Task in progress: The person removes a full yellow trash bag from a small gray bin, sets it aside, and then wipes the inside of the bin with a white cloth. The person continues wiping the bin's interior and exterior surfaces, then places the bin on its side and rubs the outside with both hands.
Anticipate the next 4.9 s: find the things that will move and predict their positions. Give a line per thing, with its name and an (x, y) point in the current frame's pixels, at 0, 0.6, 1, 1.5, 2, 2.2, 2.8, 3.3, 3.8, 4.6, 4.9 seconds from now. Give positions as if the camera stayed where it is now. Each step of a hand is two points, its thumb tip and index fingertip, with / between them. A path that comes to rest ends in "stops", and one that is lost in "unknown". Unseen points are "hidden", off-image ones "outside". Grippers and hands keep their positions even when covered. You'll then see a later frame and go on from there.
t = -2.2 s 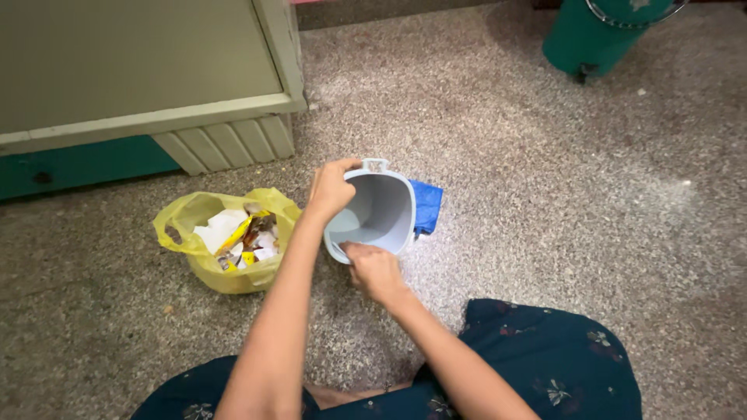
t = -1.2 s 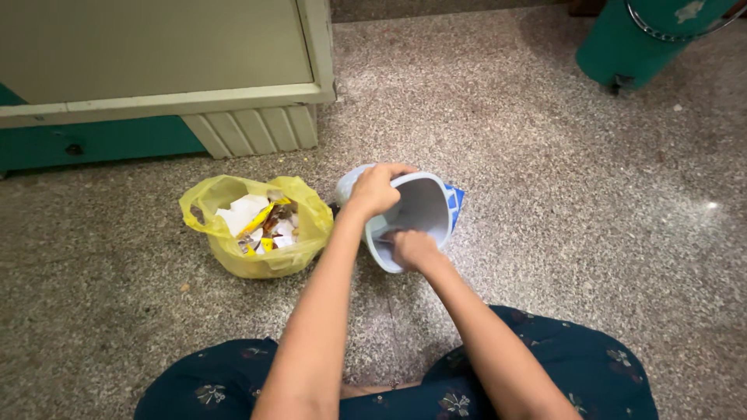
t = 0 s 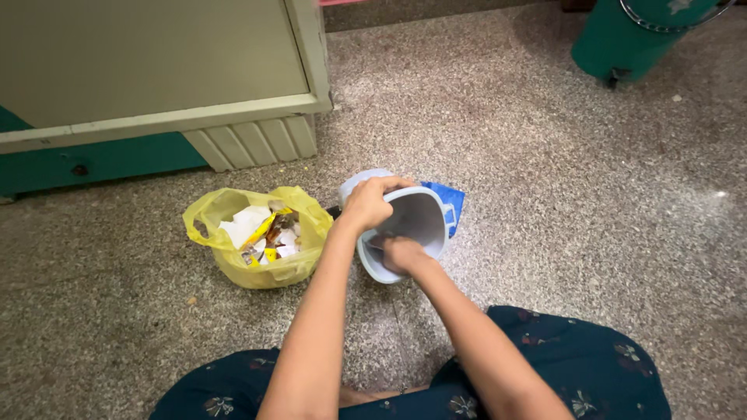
small gray pedal bin: (399, 224) (397, 222) (397, 221) (396, 221) (394, 219) (396, 219) (389, 214) (387, 215) (381, 217) (386, 215) (389, 217)
white wiping cloth: (376, 244) (401, 244) (407, 244) (406, 259) (407, 246) (400, 246) (383, 255) (393, 249) (379, 238) (376, 236) (374, 245)
left hand: (385, 206)/(411, 185) (381, 197)/(398, 176) (380, 196)/(399, 175) (379, 193)/(396, 170) (374, 191)/(393, 168) (379, 191)/(401, 171) (373, 191)/(395, 167) (368, 191)/(391, 167) (370, 195)/(396, 174) (373, 194)/(398, 171) (379, 195)/(403, 172)
right hand: (386, 252)/(376, 245) (404, 259)/(393, 251) (411, 261)/(404, 254) (418, 264)/(399, 262) (417, 270)/(404, 262) (400, 266)/(394, 259) (377, 262)/(370, 247) (398, 256)/(383, 251) (386, 247)/(373, 242) (381, 241)/(374, 238) (382, 254)/(368, 245)

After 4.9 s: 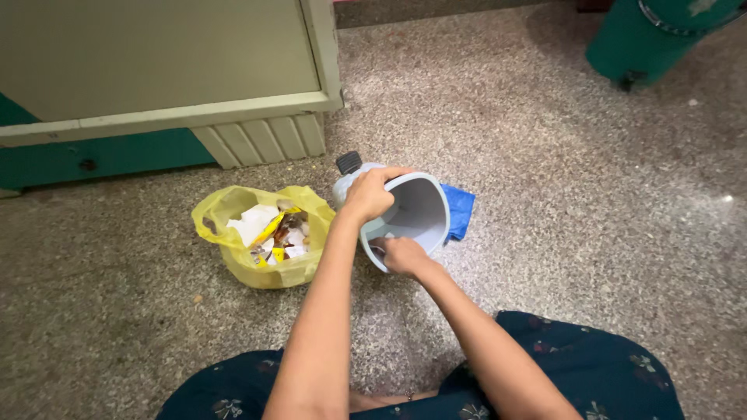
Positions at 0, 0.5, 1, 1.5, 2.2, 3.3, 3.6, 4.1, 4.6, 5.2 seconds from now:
small gray pedal bin: (398, 218) (394, 217) (385, 210) (391, 209) (405, 212) (420, 226) (412, 229) (408, 233) (408, 226) (402, 220)
white wiping cloth: (381, 245) (400, 247) (389, 247) (403, 243) (410, 252) hidden hidden hidden (407, 264) (406, 253)
left hand: (389, 195)/(413, 172) (379, 191)/(402, 167) (365, 184)/(384, 161) (372, 184)/(393, 158) (375, 192)/(388, 163) (415, 203)/(440, 184) (405, 198)/(430, 182) (401, 207)/(429, 187) (398, 196)/(417, 175) (378, 198)/(395, 155)
right hand: (389, 255)/(375, 246) (411, 269)/(390, 255) (405, 270)/(380, 248) (389, 274)/(388, 251) (402, 255)/(394, 250) (389, 253)/(388, 250) (404, 250)/(405, 241) (399, 257)/(402, 251) (404, 268)/(402, 261) (397, 266)/(388, 251)

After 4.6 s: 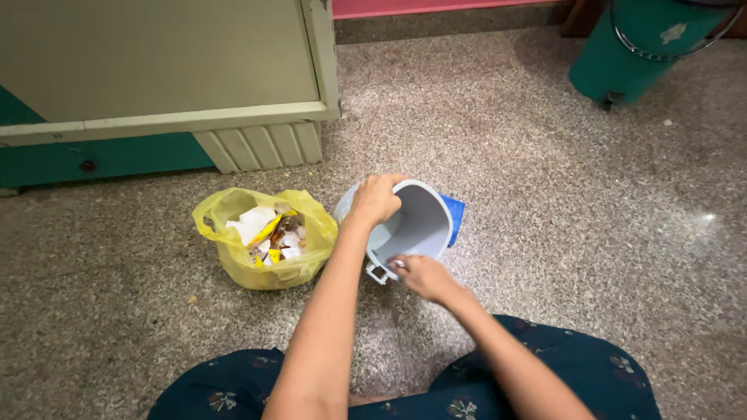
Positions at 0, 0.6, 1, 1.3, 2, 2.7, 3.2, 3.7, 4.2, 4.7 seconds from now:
small gray pedal bin: (400, 226) (395, 219) (394, 209) (400, 208) (399, 211) (395, 207) (385, 203) (372, 207) (378, 202) (391, 207)
white wiping cloth: (399, 264) (398, 252) hidden hidden hidden hidden (390, 234) (375, 256) (357, 240) hidden
left hand: (391, 197)/(410, 178) (373, 199)/(390, 158) (362, 188)/(379, 161) (381, 179)/(390, 155) (374, 181)/(394, 158) (364, 180)/(377, 155) (343, 181)/(354, 155) (334, 190)/(346, 159) (337, 191)/(343, 167) (350, 191)/(358, 166)
right hand: (396, 267)/(394, 261) (389, 265)/(381, 250) (373, 254)/(363, 235) (367, 241)/(364, 226) (368, 271)/(372, 240) (366, 258)/(372, 232) (383, 252)/(386, 235) (373, 270)/(374, 245) (361, 247)/(357, 233) (365, 259)/(371, 246)

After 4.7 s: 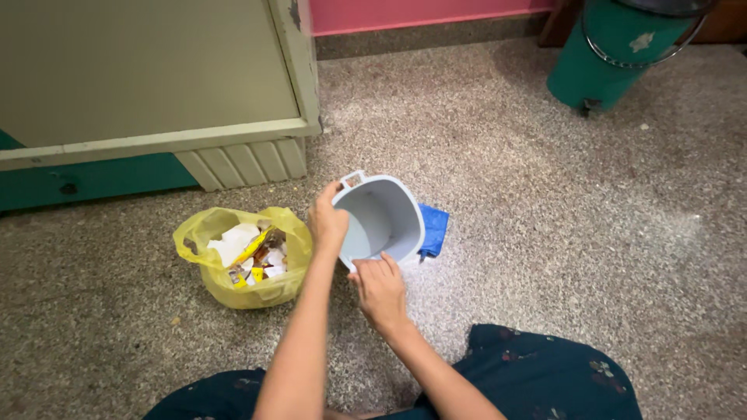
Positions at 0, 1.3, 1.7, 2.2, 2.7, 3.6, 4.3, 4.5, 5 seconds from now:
small gray pedal bin: (376, 224) (372, 219) (353, 222) (362, 225) (374, 224) stops
white wiping cloth: hidden (349, 250) (372, 234) (381, 224) (401, 187) (406, 201) (368, 163) (352, 168) (356, 168)
left hand: (334, 210)/(342, 185) (333, 217)/(332, 186) (316, 223)/(311, 195) (329, 218)/(321, 195) (342, 220)/(333, 199) stops
right hand: (351, 278)/(355, 265) (351, 262)/(349, 249) (368, 253)/(361, 244) (395, 237)/(383, 225) (417, 202)/(403, 189) (410, 213)/(406, 206) (362, 185)/(352, 167) (358, 191)/(341, 173) (362, 184)/(353, 162)

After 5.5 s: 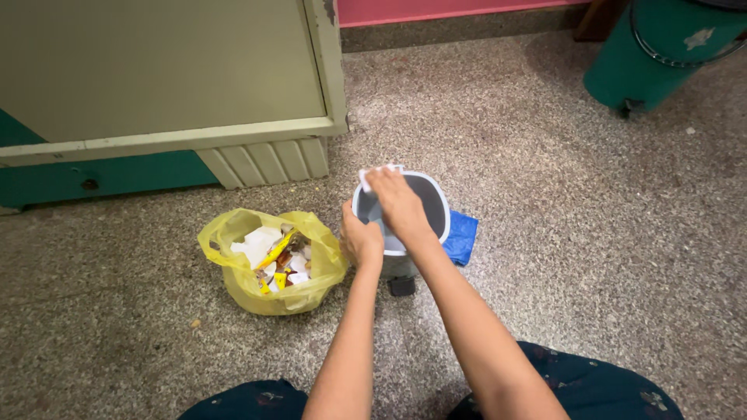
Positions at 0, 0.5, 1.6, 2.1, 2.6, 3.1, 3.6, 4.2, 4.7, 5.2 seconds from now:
small gray pedal bin: (399, 228) (401, 228) (406, 230) (404, 231) (395, 226) (387, 218) (386, 211) (385, 209) (385, 208) (386, 226)
white wiping cloth: (371, 176) (367, 181) (445, 207) (448, 226) (432, 235) (424, 223) (423, 212) (424, 206) (409, 237) (429, 223)
left hand: (367, 222)/(356, 201) (369, 221)/(356, 202) (366, 226)/(357, 203) (365, 226)/(355, 204) (357, 225)/(344, 212) (379, 223)/(339, 200) (385, 238)/(387, 231) (385, 246)/(388, 235) (391, 242)/(393, 234) (367, 273)/(364, 244)
right hand: (387, 193)/(374, 172) (386, 198)/(369, 179) (463, 220)/(446, 203) (469, 244)/(449, 223) (446, 259)/(438, 234) (434, 237)/(428, 219) (439, 224)/(428, 210) (443, 221)/(422, 199) (416, 260)/(408, 234) (450, 236)/(430, 218)

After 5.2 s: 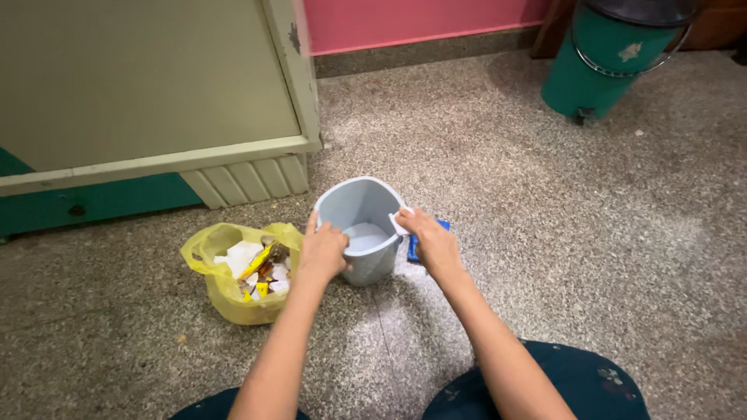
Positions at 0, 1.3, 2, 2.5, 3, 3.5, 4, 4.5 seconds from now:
small gray pedal bin: (363, 229) (357, 218) (359, 218) (357, 222) (368, 238) (395, 258) (405, 258) (404, 253)
white wiping cloth: (400, 222) (391, 211) (396, 206) (389, 222) (404, 246) hidden hidden hidden
left hand: (348, 273)/(344, 246) (383, 257)/(367, 249) (385, 255)/(371, 248) (375, 245)/(370, 250) (355, 235)/(342, 205) (380, 233)/(394, 213) (396, 229)/(410, 214) (395, 228)/(412, 213)
right hand: (420, 232)/(400, 217) (408, 222)/(390, 202) (413, 220)/(391, 206) (386, 247)/(381, 240) (399, 273)/(394, 262) (404, 265)/(398, 257) (365, 270)/(369, 265) (363, 265)/(362, 257)

